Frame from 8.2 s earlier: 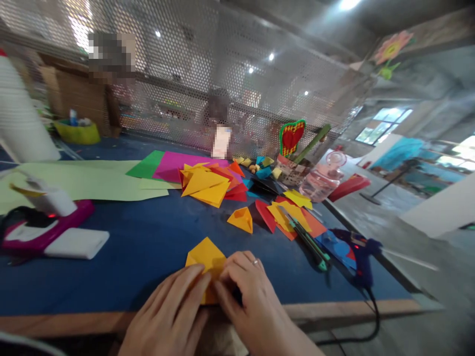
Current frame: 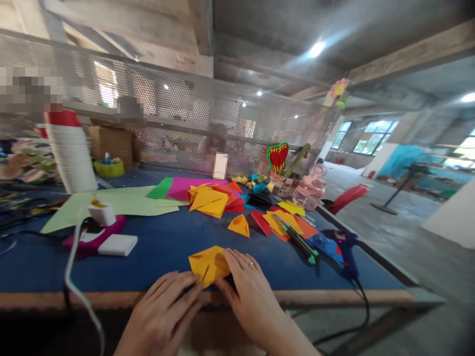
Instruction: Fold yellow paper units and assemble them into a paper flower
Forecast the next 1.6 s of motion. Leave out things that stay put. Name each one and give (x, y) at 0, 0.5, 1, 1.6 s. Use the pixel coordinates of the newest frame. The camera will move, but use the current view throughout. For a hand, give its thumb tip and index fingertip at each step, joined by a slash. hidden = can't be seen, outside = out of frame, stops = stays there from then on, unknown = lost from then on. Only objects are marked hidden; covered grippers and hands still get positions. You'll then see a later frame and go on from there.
yellow origami paper sheet: (209, 266) (211, 266) (215, 275) (215, 274)
left hand: (193, 303)/(203, 288) (199, 287)/(215, 276) (184, 285)/(208, 278) (205, 292)/(208, 264)
right hand: (218, 282)/(221, 254) (205, 247)/(209, 242) (213, 254)/(216, 248) (226, 298)/(216, 277)

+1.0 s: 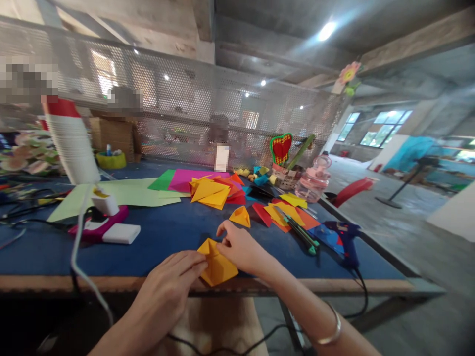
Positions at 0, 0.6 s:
left hand: (186, 271)/(209, 265) (206, 278)/(209, 253)
right hand: (214, 244)/(217, 238) (227, 284)/(217, 265)

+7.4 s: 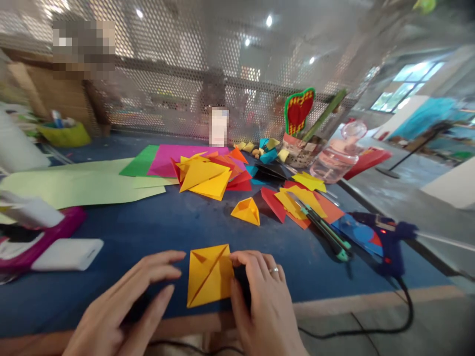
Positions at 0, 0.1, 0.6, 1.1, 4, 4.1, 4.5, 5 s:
yellow origami paper sheet: (209, 275) (208, 274) (210, 276) (226, 208) (212, 186) (214, 189) (218, 194) (220, 196)
right hand: (239, 278)/(231, 263) (239, 277)/(230, 265) (234, 277)/(228, 260) (233, 212)/(235, 185) (212, 195)/(210, 189) (212, 194)/(210, 186) (215, 192)/(211, 187) (218, 189)/(214, 185)

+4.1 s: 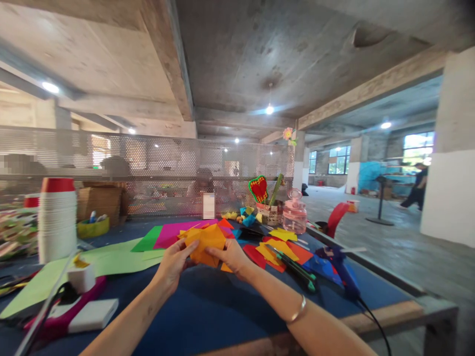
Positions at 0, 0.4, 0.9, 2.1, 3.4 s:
yellow origami paper sheet: (206, 244) (208, 248) (210, 249) (210, 251) (205, 265)
left hand: (197, 237)/(198, 237) (198, 237)/(197, 234) (206, 249)/(205, 247) (205, 249)/(201, 248) unknown
right hand: (204, 246)/(203, 243) (206, 245)/(203, 244) (208, 243)/(205, 243) (205, 248)/(204, 245) (198, 268)/(199, 267)

